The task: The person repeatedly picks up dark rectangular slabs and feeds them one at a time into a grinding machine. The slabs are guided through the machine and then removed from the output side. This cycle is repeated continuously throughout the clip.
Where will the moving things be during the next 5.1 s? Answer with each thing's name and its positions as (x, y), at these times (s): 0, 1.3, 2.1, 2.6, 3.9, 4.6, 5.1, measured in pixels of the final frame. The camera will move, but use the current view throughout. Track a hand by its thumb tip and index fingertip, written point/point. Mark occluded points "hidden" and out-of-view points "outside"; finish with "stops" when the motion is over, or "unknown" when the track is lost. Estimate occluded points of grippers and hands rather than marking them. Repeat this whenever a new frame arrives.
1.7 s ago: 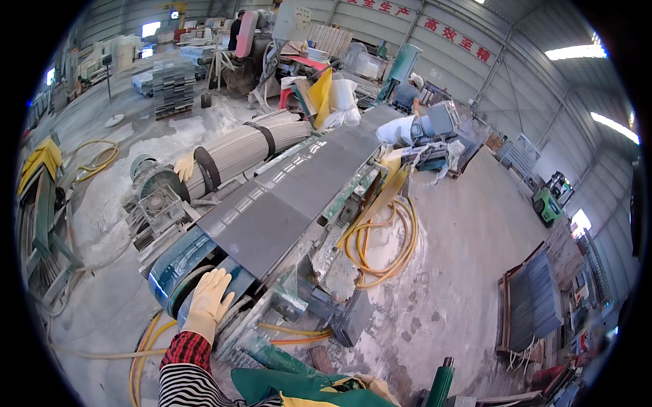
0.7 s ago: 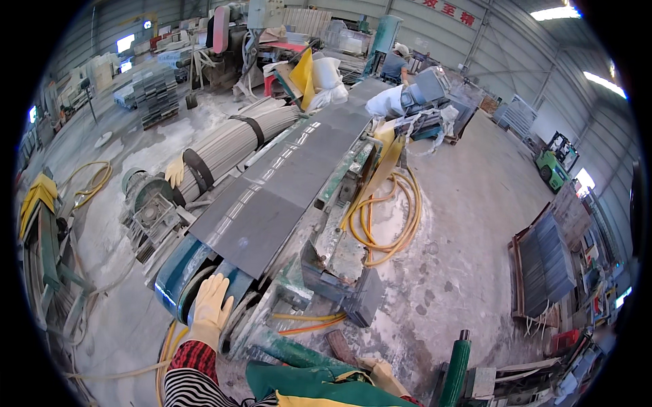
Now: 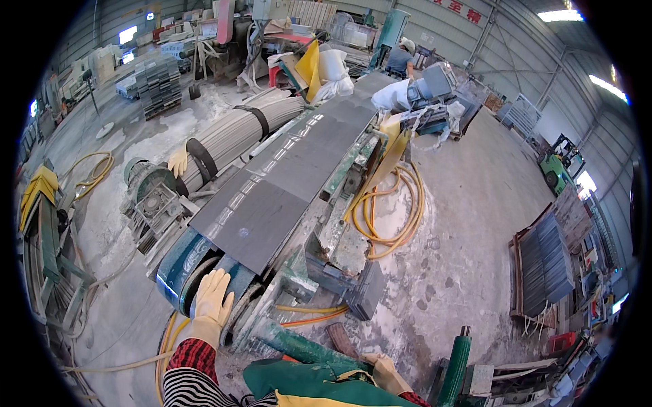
dark gray stone slab: (250, 220) (250, 220) (250, 220) (236, 222) (309, 241) outside outside
left hand: (231, 295)/(227, 276) (227, 303)/(222, 285) (222, 306)/(218, 290) (206, 254)/(204, 256) (233, 243)/(244, 231) outside outside
right hand: (367, 359)/(362, 355) (362, 369)/(361, 362) (366, 367)/(360, 359) (370, 360)/(365, 359) (389, 369)/(389, 365) outside outside

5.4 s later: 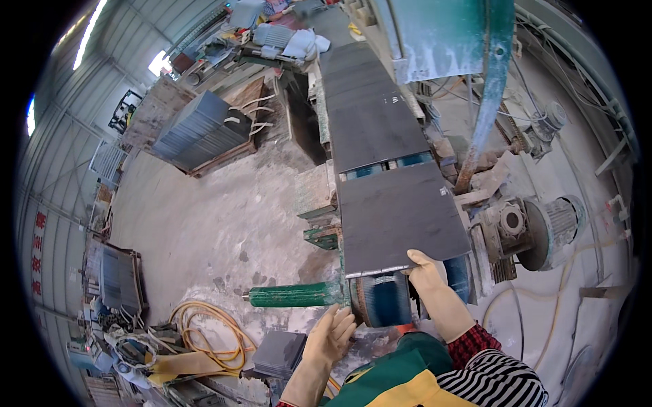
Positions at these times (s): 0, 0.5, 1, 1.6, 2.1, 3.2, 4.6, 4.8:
dark gray stone slab: (401, 219) (394, 208) (361, 230) (361, 230) (361, 230) hidden hidden hidden
left hand: (331, 313)/(337, 307) (308, 334)/(314, 329) (299, 354)/(306, 348) outside outside outside outside outside
right hand: (410, 251)/(412, 242) (414, 233)/(408, 230) (401, 233)/(392, 252) (294, 339)/(293, 341) (286, 370)/(290, 369) (305, 353)/(313, 356) (295, 391)/(303, 392) (295, 392)/(300, 396)

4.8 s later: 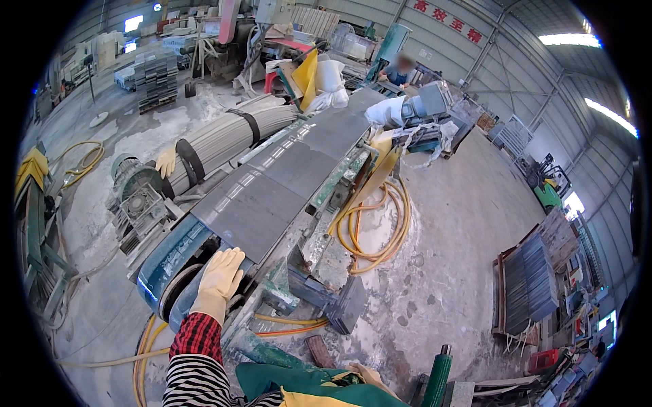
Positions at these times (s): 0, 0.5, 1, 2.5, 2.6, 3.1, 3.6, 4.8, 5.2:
left hand: (240, 272)/(242, 254) (239, 274)/(240, 257) (237, 277)/(237, 259) (229, 285)/(231, 268) (229, 286)/(230, 269) (227, 289)/(229, 272) (225, 292)/(226, 275) (220, 299)/(220, 282) (218, 301)/(218, 284)
right hand: (357, 363)/(353, 367) (357, 363)/(351, 366) (358, 363)/(348, 366) (355, 364)/(349, 364) (355, 364)/(350, 366) (351, 370)/(350, 365) (352, 367)/(349, 367) (350, 374)/(349, 367) (349, 375)/(348, 366)

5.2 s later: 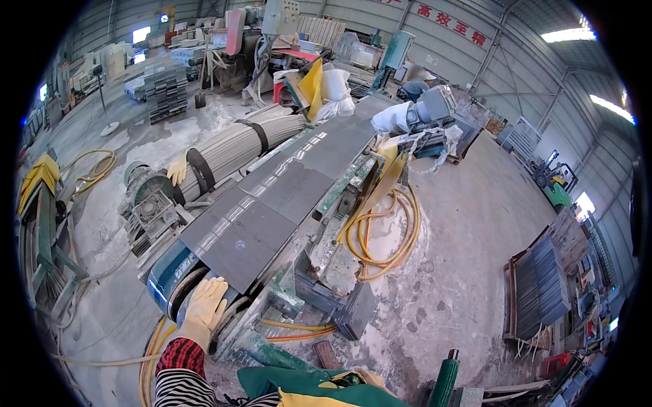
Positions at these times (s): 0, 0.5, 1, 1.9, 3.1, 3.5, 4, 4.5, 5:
dark gray stone slab: (239, 238) (239, 238) (239, 238) (239, 238) (220, 248) (222, 237) (229, 244) (433, 376) hidden
left hand: (224, 302)/(226, 285) (223, 304)/(224, 288) (220, 307)/(221, 290) (216, 313)/(217, 294) (194, 276)/(198, 278) (177, 253)/(187, 251) (183, 255)/(199, 245) (327, 331)/(350, 325) outside
right hand: (354, 379)/(354, 371) (354, 381)/(355, 371) (360, 369)/(356, 372) (363, 372)/(359, 370) (368, 374)/(366, 373) (370, 377)/(366, 379) (375, 376)/(370, 374) (405, 383)/(384, 365) outside

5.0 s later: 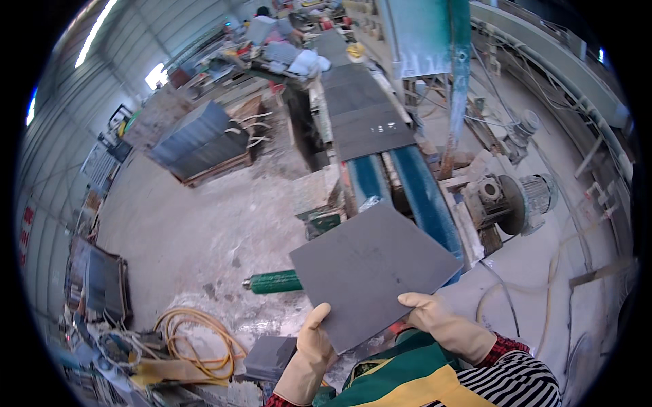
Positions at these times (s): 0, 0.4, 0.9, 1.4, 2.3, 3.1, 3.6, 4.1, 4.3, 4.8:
dark gray stone slab: (373, 273) (406, 206) (393, 182) (388, 178) (373, 201) hidden hidden hidden hidden hidden
left hand: (327, 308)/(339, 293) (358, 262)/(367, 255) (331, 276)/(337, 276) (310, 298)/(318, 296) (256, 386)/(258, 377) outside outside outside stops
right hand: (401, 297)/(390, 291) (420, 240)/(415, 233) (403, 213)/(402, 210) (401, 206)/(397, 206) (308, 295)/(307, 313) (301, 363)/(306, 370) (298, 378)/(305, 377) (308, 384)/(309, 382) (300, 387)/(301, 386) (297, 387)/(298, 386)

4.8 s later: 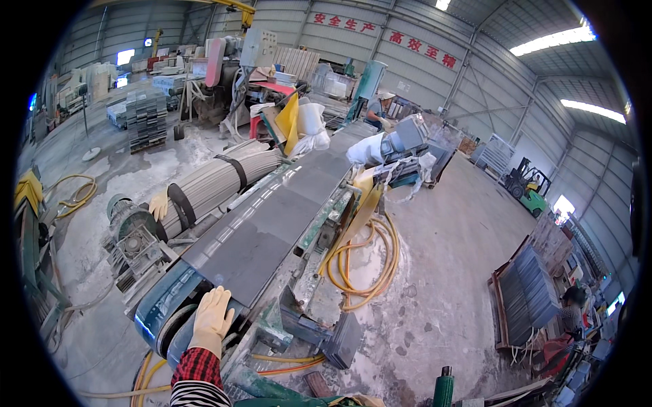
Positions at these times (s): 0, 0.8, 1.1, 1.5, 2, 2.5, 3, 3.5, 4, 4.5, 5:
left hand: (232, 311)/(227, 293) (229, 315)/(224, 296) (227, 316)/(223, 298) (225, 319)/(221, 299) (223, 321)/(219, 301) (221, 324)/(217, 304) (219, 326)/(215, 306) (217, 329)/(214, 309) (216, 332)/(211, 312) (213, 335)/(209, 315) unknown
right hand: (347, 390)/(348, 391) (351, 390)/(353, 392) (353, 393)/(356, 395) (353, 396)/(358, 399) stops

